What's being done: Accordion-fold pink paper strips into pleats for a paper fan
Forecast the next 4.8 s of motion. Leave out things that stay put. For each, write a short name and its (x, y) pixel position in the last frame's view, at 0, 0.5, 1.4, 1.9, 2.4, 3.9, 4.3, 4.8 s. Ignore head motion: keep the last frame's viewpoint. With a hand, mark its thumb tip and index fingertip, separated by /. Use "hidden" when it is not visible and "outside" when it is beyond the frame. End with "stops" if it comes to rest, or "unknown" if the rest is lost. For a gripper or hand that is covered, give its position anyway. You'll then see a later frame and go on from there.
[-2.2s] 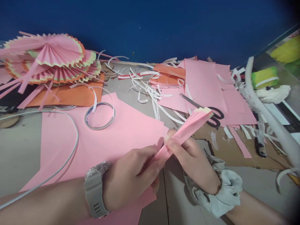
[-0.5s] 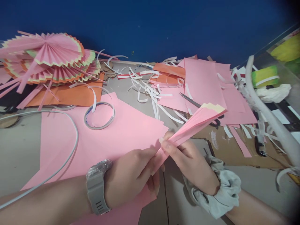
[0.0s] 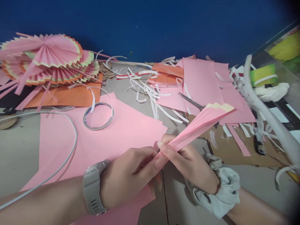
pleated pink paper with yellow edges: (185, 137) (190, 135) (190, 138) (191, 139) (176, 142) (165, 156) (169, 154) (163, 151)
left hand: (166, 158)/(164, 174) (160, 152)/(159, 173) (162, 151)/(159, 167) (161, 154)/(158, 165) (162, 159)/(154, 169) (162, 161)/(158, 180) (162, 160)/(163, 177) (162, 151)/(161, 164)
right hand: (159, 142)/(165, 158) (163, 138)/(171, 153) (165, 138)/(172, 155) (157, 147)/(166, 160) (171, 129)/(178, 142) (188, 120)/(188, 136) (199, 114)/(197, 131) (203, 126)/(180, 133)

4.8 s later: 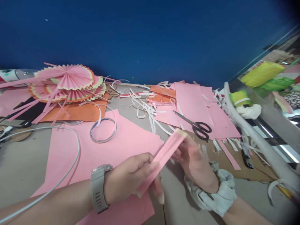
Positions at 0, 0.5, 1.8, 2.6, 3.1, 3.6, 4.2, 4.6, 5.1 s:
pleated pink paper with yellow edges: (160, 162) (156, 158) (159, 168) (158, 163) (158, 163) (159, 163) (160, 164) (155, 170) (150, 184)
left hand: (160, 162)/(159, 176) (159, 162)/(163, 167) (163, 173)/(160, 191) (157, 167)/(159, 175) (159, 163)/(161, 184) (158, 160)/(162, 182) (159, 162)/(163, 185) (156, 163)/(157, 183) (155, 170)/(154, 170)
right hand: (190, 141)/(174, 146) (158, 155)/(157, 155) (158, 164)/(156, 161) (157, 157)/(154, 159) (157, 156)/(156, 161) (159, 152)/(161, 171) (162, 150)/(162, 158) (167, 145)/(165, 145) (156, 157)/(160, 166)

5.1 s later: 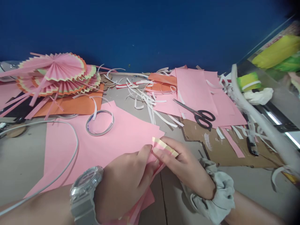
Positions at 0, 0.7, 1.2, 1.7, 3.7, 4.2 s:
pleated pink paper with yellow edges: (148, 175) (143, 180) (147, 184) (152, 178) (154, 177) (148, 173)
left hand: (153, 161)/(152, 161) (156, 158)/(150, 170) (159, 162)/(160, 174) (156, 160)/(155, 176) (151, 157)/(157, 157) (149, 157)/(155, 163)
right hand: (154, 148)/(159, 157) (156, 146)/(162, 151) (161, 153)/(162, 155) (157, 159)/(161, 158) (160, 160)/(160, 148) (157, 157)/(155, 141)

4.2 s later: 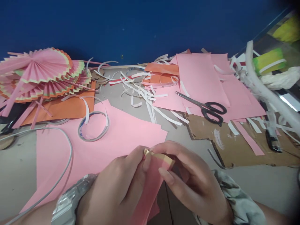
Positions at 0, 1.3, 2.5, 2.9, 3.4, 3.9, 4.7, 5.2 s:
pleated pink paper with yellow edges: (148, 191) (144, 180) (139, 171) (143, 170) (144, 168) (146, 165) (147, 165) (149, 162)
left hand: (148, 167)/(157, 173) (152, 164)/(150, 181) (148, 154)/(140, 172) (148, 156)/(140, 175) (148, 155)/(138, 171) (151, 155)/(137, 169) (150, 160)/(138, 166) (140, 155)/(138, 158)
right hand: (159, 168)/(154, 149) (163, 141)/(169, 154) (156, 146)/(160, 153) (159, 145)/(166, 153) (159, 143)/(163, 149) (155, 151)/(157, 152) (155, 156)/(155, 160) (156, 153)/(155, 155)

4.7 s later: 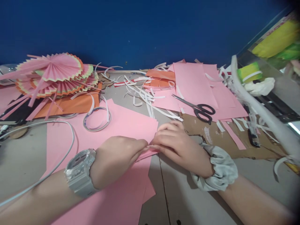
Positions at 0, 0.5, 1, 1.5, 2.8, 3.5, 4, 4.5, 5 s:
pleated pink paper with yellow edges: (146, 153) (148, 151) (148, 144) (149, 138) (151, 143) (156, 141) (157, 141) (157, 142) (156, 143)
left hand: (149, 149)/(138, 156) (141, 145)/(138, 149) (140, 139)/(138, 146) (138, 136)/(135, 142) (145, 143)/(145, 142) (149, 147)/(148, 140) (148, 144)/(149, 139) (147, 146)/(149, 143) (143, 140)/(146, 141)
right hand: (153, 145)/(153, 150) (154, 143)/(153, 146) (159, 134)/(159, 139) (163, 130)/(161, 132) (159, 138)/(155, 140) (158, 139)/(152, 140) (158, 139)/(154, 140) (159, 140)/(152, 141) (159, 139)/(155, 141)

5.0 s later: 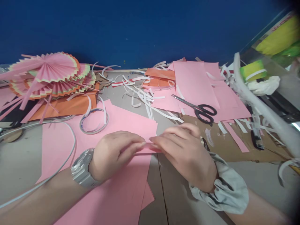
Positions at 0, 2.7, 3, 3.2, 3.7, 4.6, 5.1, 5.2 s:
pleated pink paper with yellow edges: (155, 147) (155, 152) (152, 146) (153, 151) (159, 135) (154, 142) (151, 147) (152, 148)
right hand: (158, 142)/(154, 144) (154, 146)/(153, 147) (156, 147)/(154, 149) (162, 145)/(155, 143) (157, 140)/(154, 137) (149, 152)/(144, 150) (154, 141)/(161, 150) (153, 141)/(162, 150)

